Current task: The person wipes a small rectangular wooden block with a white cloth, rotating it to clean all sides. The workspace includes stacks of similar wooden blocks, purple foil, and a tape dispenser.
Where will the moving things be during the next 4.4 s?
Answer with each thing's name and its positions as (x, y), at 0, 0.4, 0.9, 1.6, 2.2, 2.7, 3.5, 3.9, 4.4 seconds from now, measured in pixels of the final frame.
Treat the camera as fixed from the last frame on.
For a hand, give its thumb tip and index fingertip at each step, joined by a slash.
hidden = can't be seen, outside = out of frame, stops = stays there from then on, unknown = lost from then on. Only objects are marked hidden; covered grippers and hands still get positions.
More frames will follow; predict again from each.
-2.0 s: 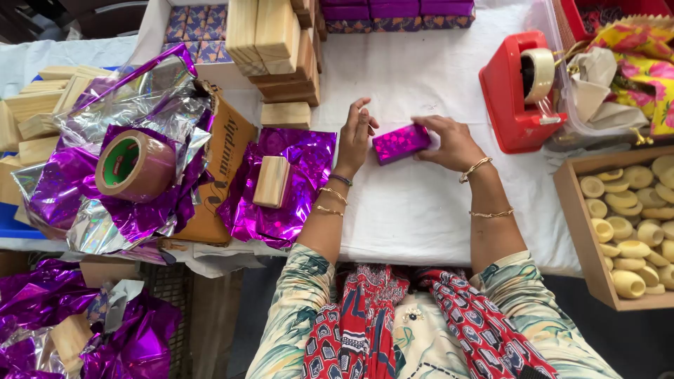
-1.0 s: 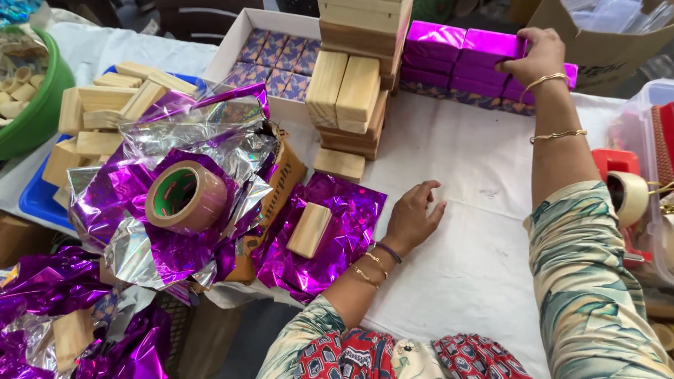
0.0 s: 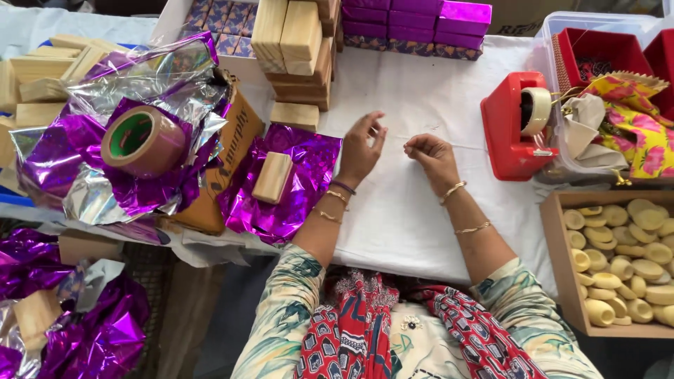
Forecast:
small rectangular wooden block: (295, 116) (301, 120) (291, 114) (428, 142) (426, 143) hidden hidden (409, 135) (415, 137)
white cloth: (586, 132) (586, 132) (586, 132) (582, 100) (620, 107) (473, 136) (458, 154) (435, 141) (473, 103)
left hand: (385, 130)/(383, 113) (313, 109)/(283, 102) (319, 126)/(266, 93) (438, 166)/(433, 104) (422, 167)/(417, 122) (399, 142)/(398, 128) (396, 138)/(399, 102) (407, 152)/(403, 107) (417, 159)/(404, 107)
right hand: (408, 149)/(409, 143) (406, 153)/(405, 142) (404, 140)/(402, 138) (576, 113)/(581, 108) (641, 113)/(636, 127) (401, 121)/(406, 112) (407, 128)/(407, 112) (456, 149)/(470, 124) (482, 111)/(483, 110)

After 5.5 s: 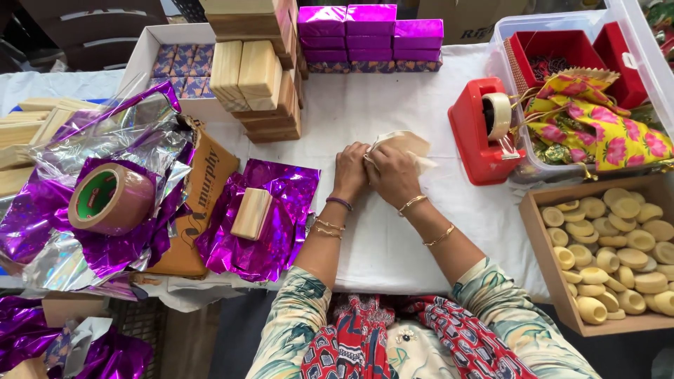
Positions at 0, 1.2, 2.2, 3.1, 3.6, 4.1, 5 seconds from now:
white cloth: (406, 147) (423, 131) (384, 156) (395, 148) (382, 157) (380, 157) (377, 158)
left hand: (377, 164)/(372, 153) (401, 170)/(382, 149) (388, 172)/(377, 150) (393, 174)/(383, 156) (389, 169)/(379, 156) (389, 173)/(381, 144) (385, 173)/(376, 148)
right hand: (367, 163)/(369, 157) (410, 130)/(416, 133) (385, 150)/(382, 140) (387, 146)/(394, 138) (375, 159)/(378, 144) (374, 158)/(377, 147) (364, 161)/(372, 151)

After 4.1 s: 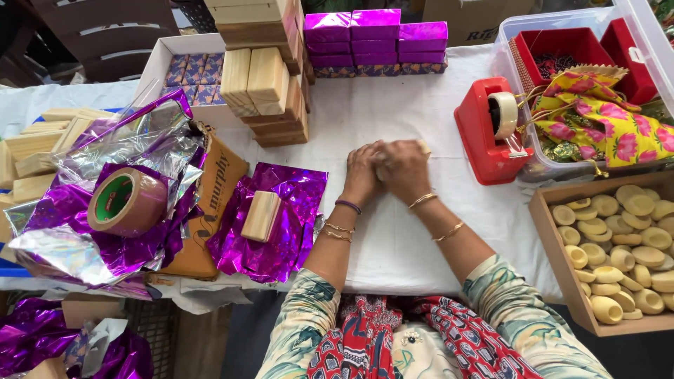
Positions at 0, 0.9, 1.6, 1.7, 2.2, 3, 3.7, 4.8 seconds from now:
white cloth: (385, 159) (382, 160) (396, 149) (417, 134) (415, 136) (398, 147) (393, 149) (388, 156)
right hand: (378, 160)/(382, 149) (369, 163)/(377, 154) (389, 149)/(392, 142) (410, 131)/(415, 129) (407, 134)/(411, 132) (392, 148)/(394, 145) (389, 149)/(391, 143) (380, 155)/(384, 149)

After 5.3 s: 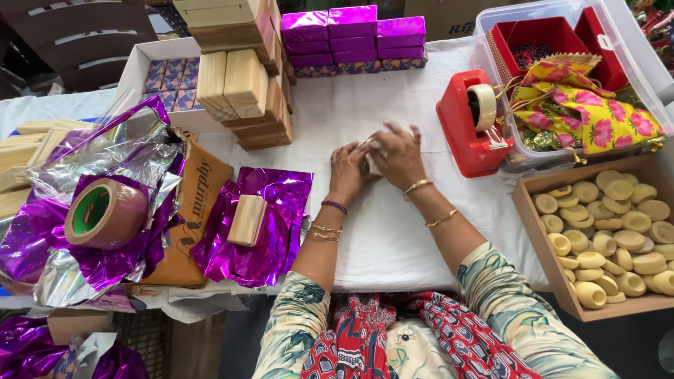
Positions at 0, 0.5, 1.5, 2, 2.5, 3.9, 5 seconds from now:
small rectangular wooden block: hidden (378, 157) (384, 153) (386, 153) (385, 155) (386, 154) (376, 131)
white cloth: (374, 146) (381, 140) (400, 128) (405, 130) (403, 129) (405, 129) (392, 125)
left hand: (380, 173)/(371, 145) (382, 174)/(370, 146) (388, 171)/(374, 144) (392, 172)/(377, 147) (389, 172)/(375, 146) (389, 172)/(376, 149) (380, 142)/(363, 122)
right hand: (368, 148)/(372, 141) (376, 142)/(375, 138) (392, 129)/(395, 125) (396, 128)/(400, 126) (395, 128)/(398, 126) (395, 133)/(395, 129) (392, 130)/(394, 111)

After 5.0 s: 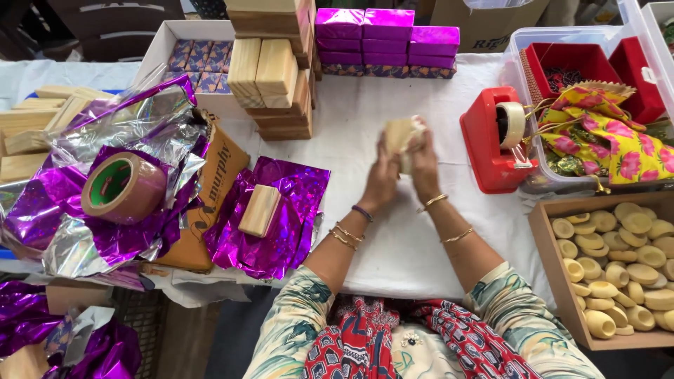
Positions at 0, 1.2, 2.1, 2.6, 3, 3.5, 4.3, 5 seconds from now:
small rectangular wooden block: (398, 137) (389, 138) (413, 158) (393, 141) (385, 143) (401, 152) (373, 140) (397, 151)
white cloth: (415, 133) (406, 148) (428, 128) (397, 156) (399, 153) (418, 141) (375, 170) (397, 153)
left hand: (401, 148)/(385, 127) (384, 143)/(375, 123) (399, 151)/(400, 133) (383, 141)/(391, 135) (383, 140)/(390, 138) (401, 150)/(402, 137) (360, 132)/(375, 132) (385, 142)/(400, 143)
right hand: (415, 137)/(418, 119) (394, 147)/(399, 139) (434, 132)/(428, 123) (398, 153)/(398, 153) (403, 145)/(403, 143) (420, 135)/(422, 134) (373, 172)/(374, 161) (401, 148)/(408, 141)

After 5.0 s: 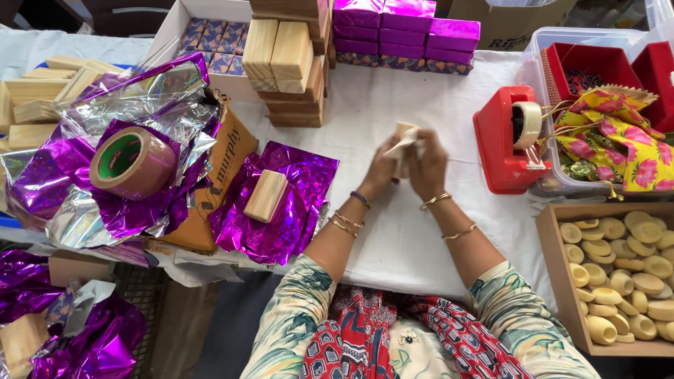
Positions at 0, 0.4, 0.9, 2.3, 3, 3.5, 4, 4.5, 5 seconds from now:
small rectangular wooden block: (404, 144) (393, 136) (403, 147) (371, 133) (382, 138) (374, 137) (377, 134) (393, 147) (398, 148)
white cloth: (404, 146) (386, 150) (417, 137) (370, 171) (385, 164) (383, 171) (384, 170) (410, 157) (413, 152)
left hand: (393, 134)/(407, 137) (381, 133)/(397, 133) (400, 141)/(411, 142) (358, 124)/(377, 130) (371, 130)/(385, 132) (359, 132)/(380, 132) (367, 128)/(382, 130) (384, 138)/(397, 142) (392, 142)/(399, 140)
right hand: (409, 141)/(416, 135) (387, 154)/(396, 146) (415, 132)/(421, 128) (372, 164)/(382, 165) (386, 156)/(388, 153) (381, 163)/(387, 155) (385, 155)/(390, 150) (414, 136)/(414, 141) (414, 137)/(417, 138)

